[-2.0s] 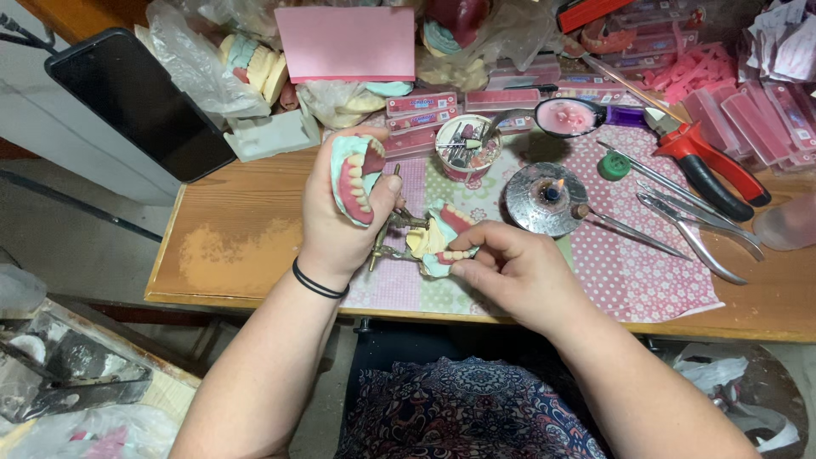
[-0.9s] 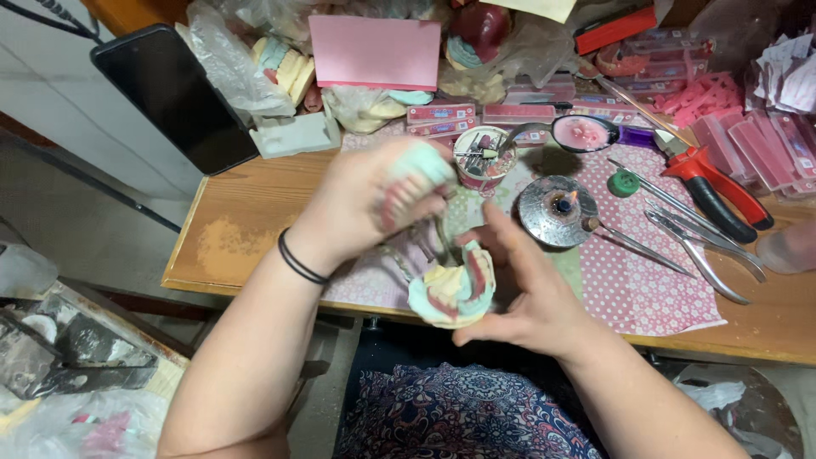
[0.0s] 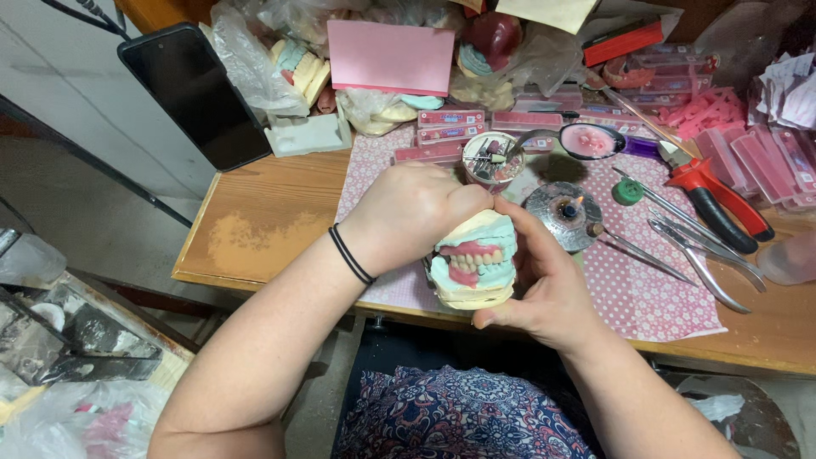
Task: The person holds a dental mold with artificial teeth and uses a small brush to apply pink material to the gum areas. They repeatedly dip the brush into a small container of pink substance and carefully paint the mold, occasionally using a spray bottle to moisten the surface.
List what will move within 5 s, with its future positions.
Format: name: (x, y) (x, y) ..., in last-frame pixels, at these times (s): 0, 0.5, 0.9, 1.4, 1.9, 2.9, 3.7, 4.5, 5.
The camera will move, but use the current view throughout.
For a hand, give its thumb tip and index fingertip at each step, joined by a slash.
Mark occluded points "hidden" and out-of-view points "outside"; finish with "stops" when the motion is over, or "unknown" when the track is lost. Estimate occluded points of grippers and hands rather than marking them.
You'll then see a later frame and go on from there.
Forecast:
dental models on hinged metal articulator: (469, 260) (470, 258) (486, 248) (487, 235) (487, 230) (487, 224) stops
thin metal wax spatula: (645, 256) (645, 256) (645, 256) (645, 256) (642, 251) (661, 228) (662, 176) stops
left hand: (475, 203)/(472, 207) (479, 206)/(481, 204) (439, 237)/(468, 196) (476, 304)/(450, 231) (491, 293)/(447, 265) (494, 288)/(449, 256) (493, 286)/(449, 262) stops
right hand: (475, 325)/(501, 201) (471, 322)/(501, 203) (505, 311)/(516, 199) (527, 273)/(543, 187) (662, 259)/(658, 268) (668, 219)/(637, 213) (678, 168)/(658, 166) (683, 169)/(662, 164) (676, 172)/(658, 168)

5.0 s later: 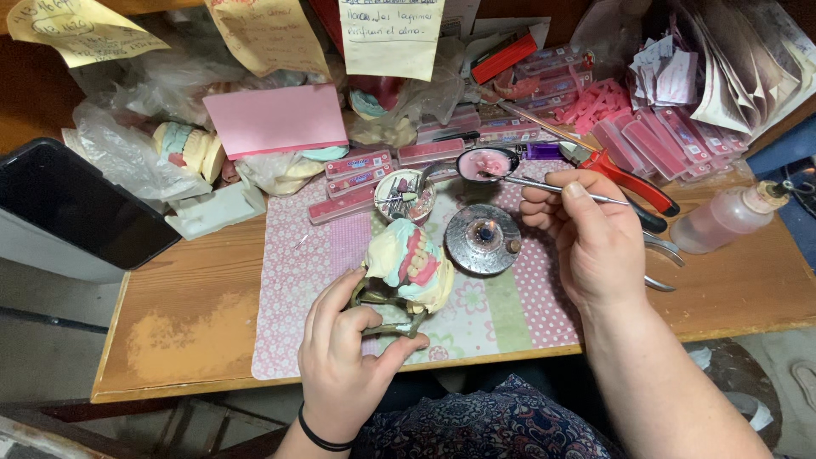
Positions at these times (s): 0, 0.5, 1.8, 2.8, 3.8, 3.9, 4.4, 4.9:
thin metal wax spatula: (557, 189) (551, 188) (532, 259) (503, 272) (548, 253) (566, 227) (559, 186) (552, 186)
right hand: (568, 184)/(553, 181) (571, 183)/(547, 180) (563, 252)/(543, 251) (532, 269)/(515, 264) (570, 250)/(548, 243) (579, 219)/(553, 217) (574, 179)/(556, 176) (575, 179)/(552, 179)

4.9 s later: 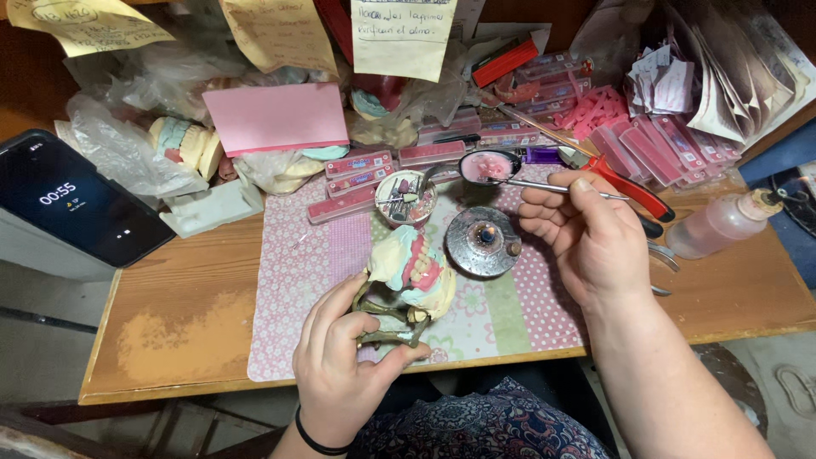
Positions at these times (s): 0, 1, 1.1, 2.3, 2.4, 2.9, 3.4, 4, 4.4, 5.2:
thin metal wax spatula: (556, 187) (550, 250) (533, 265) (513, 305) (514, 307) (564, 259) (535, 299) (508, 309) (511, 312) (517, 318)
right hand: (577, 181)/(554, 181) (576, 244)/(551, 245) (559, 259)/(535, 258) (522, 316)/(503, 301) (522, 320)/(502, 302) (577, 253)/(555, 250) (540, 310)/(517, 293) (514, 321)/(493, 303) (517, 325)/(496, 307) (523, 329)/(500, 312)

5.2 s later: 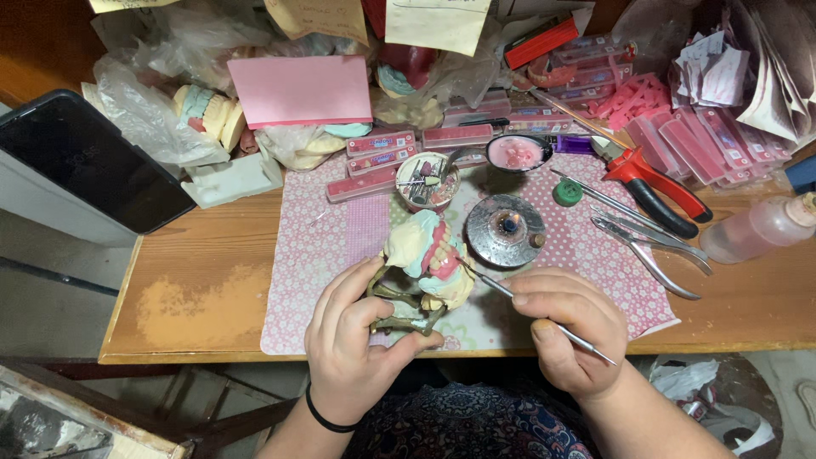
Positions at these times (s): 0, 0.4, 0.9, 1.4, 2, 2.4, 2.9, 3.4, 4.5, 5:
thin metal wax spatula: (535, 311) (535, 317) (534, 312) (581, 232) (584, 236) (585, 235) (555, 277) (514, 309) (590, 183) (589, 183)
right hand: (540, 323)/(517, 304) (541, 332)/(517, 312) (538, 323)/(519, 304) (602, 225)/(573, 222) (605, 227)/(577, 225) (606, 228)/(577, 226) (576, 274)/(548, 274) (524, 326)/(500, 303) (602, 173)/(577, 168) (611, 173)/(578, 172)

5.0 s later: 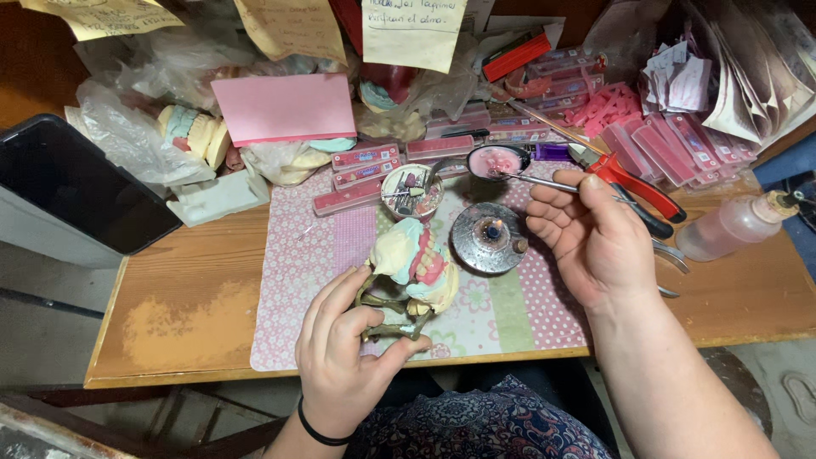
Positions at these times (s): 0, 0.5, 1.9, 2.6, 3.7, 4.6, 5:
thin metal wax spatula: (569, 189) (542, 251) (507, 282) (514, 273) (515, 256) (550, 245) (563, 222)
right hand: (589, 178)/(558, 178) (574, 240)/(550, 243) (524, 278)/(500, 275) (529, 267)/(508, 268) (533, 248)/(511, 248) (553, 240)/(535, 239) (582, 206)/(557, 213)

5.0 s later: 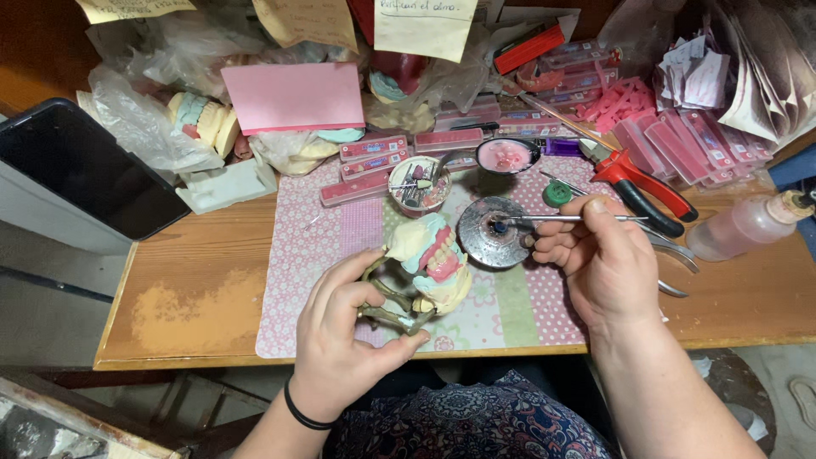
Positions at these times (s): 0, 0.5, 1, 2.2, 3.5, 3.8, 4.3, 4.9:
thin metal wax spatula: (570, 218) (569, 220) (575, 219) (527, 271) (518, 283) (520, 309) (584, 284) (607, 217)
left hand: (424, 329)/(375, 302) (413, 323)/(366, 292) (416, 335)/(365, 300) stops
right hand: (590, 203)/(564, 210) (594, 206)/(564, 211) (598, 204)/(570, 210) (549, 252)/(529, 263) (543, 269)/(519, 276) (524, 319)/(500, 303) (592, 280)/(559, 275) (653, 316)/(609, 198)

